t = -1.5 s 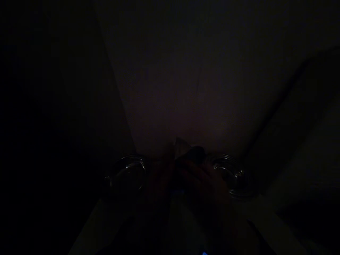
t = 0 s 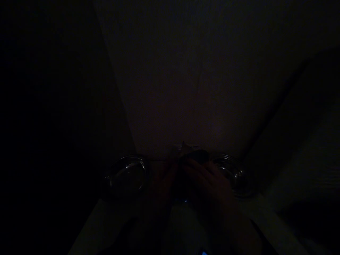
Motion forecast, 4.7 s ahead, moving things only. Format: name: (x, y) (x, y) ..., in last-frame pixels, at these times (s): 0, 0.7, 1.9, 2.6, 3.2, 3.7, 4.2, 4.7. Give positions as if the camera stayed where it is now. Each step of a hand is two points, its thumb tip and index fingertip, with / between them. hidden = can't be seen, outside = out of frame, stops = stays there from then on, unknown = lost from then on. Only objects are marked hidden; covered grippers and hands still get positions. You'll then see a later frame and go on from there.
dark wiping cloth: (193, 159) (194, 159) (193, 164) (195, 160) (201, 164) (202, 163) (197, 165) (194, 164)
right hand: (188, 178)/(181, 166) (189, 179)/(180, 167) (192, 177)/(182, 165) (189, 179)/(181, 167) (206, 164)/(199, 151) (206, 165)/(200, 151) (202, 166)/(194, 153) (199, 171)/(189, 159)

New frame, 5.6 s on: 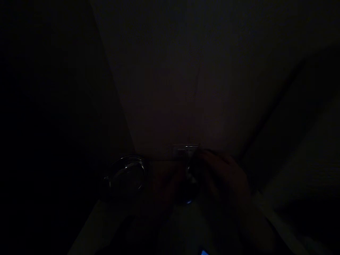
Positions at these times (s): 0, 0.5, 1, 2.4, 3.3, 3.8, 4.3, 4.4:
steel bowl: (189, 177) (188, 176) (188, 178) (186, 177) (185, 176) (183, 166) stops
dark wiping cloth: (199, 164) (203, 158) (205, 156) (197, 157) (195, 164) (194, 156) (196, 166) (196, 164)
left hand: (186, 163)/(190, 163) (187, 164)/(189, 164) (184, 164)/(187, 164) (186, 162)/(187, 162) (182, 159)/(187, 162) (179, 159)/(180, 158) (172, 154)/(179, 153) (173, 155)/(179, 153)
right hand: (204, 166)/(193, 156) (199, 169)/(191, 160) (196, 173)/(188, 167) (198, 169)/(191, 159) (198, 166)/(190, 154) (192, 178)/(180, 165) (206, 165)/(196, 154) (203, 168)/(193, 157)

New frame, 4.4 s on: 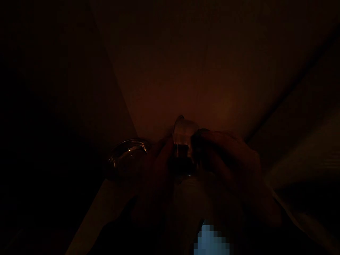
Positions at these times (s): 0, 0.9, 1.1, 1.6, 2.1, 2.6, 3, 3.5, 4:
steel bowl: (184, 146) (182, 139) (185, 150) (188, 152) (189, 155) (188, 154) (186, 150) stops
dark wiping cloth: (200, 145) (193, 139) (197, 142) (198, 143) (198, 144) (197, 143) (200, 138) (197, 141) (198, 143)
left hand: (174, 135)/(181, 134) (177, 133)/(181, 140) (179, 138)/(183, 142) (180, 139)/(184, 147) (184, 142)/(186, 148) (182, 139)/(184, 147) (180, 137)/(183, 143) (175, 136)/(179, 144) (178, 138)/(182, 146)
right hand: (208, 149)/(197, 137) (194, 160)/(181, 151) (201, 153)/(190, 140) (202, 152)/(192, 140) (203, 150)/(195, 137) (200, 151)/(192, 139) (199, 153)/(187, 143) (200, 153)/(188, 142) (202, 152)/(191, 140)

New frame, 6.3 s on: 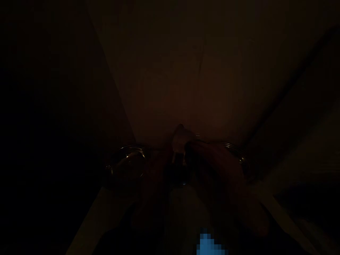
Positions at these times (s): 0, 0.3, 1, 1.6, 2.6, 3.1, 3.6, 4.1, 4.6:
steel bowl: (180, 154) (182, 157) (187, 162) (190, 166) (179, 150) (181, 156) (182, 162) (184, 164) (183, 159)
dark wiping cloth: (192, 152) (192, 152) (195, 149) (200, 154) (191, 145) (193, 147) (196, 147) (196, 148) (194, 149)
right hand: (198, 158)/(189, 147) (198, 162)/(187, 151) (197, 157)/(188, 147) (204, 149)/(197, 141) (187, 169)/(178, 159) (192, 166)/(181, 159) (191, 164)/(183, 155) (193, 162)/(186, 152) (191, 164)/(182, 155)

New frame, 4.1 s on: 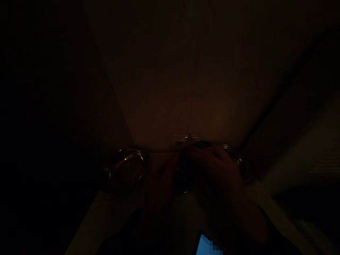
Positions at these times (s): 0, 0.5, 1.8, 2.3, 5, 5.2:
steel bowl: (184, 166) (183, 161) hidden (178, 161) hidden hidden
dark wiping cloth: (195, 149) (193, 150) (190, 156) (188, 155) (185, 158) (185, 156)
right hand: (193, 163)/(185, 153) (191, 165)/(182, 157) (194, 160)/(185, 149) (192, 161)/(184, 151) (189, 168)/(181, 159) (191, 166)/(181, 158)

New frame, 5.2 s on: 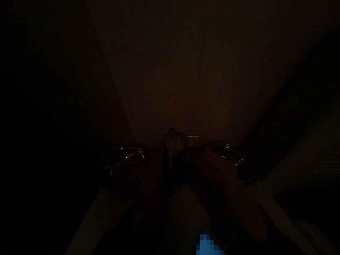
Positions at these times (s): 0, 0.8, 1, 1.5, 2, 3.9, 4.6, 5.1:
steel bowl: hidden (181, 165) (177, 160) (179, 162) hidden (178, 151) (181, 154) (183, 165)
right hand: (191, 166)/(182, 157) (197, 156)/(188, 146) (188, 167)/(179, 160) (192, 164)/(184, 155) (196, 159)/(188, 150) (192, 167)/(180, 160) (186, 169)/(177, 159) (192, 161)/(184, 150)

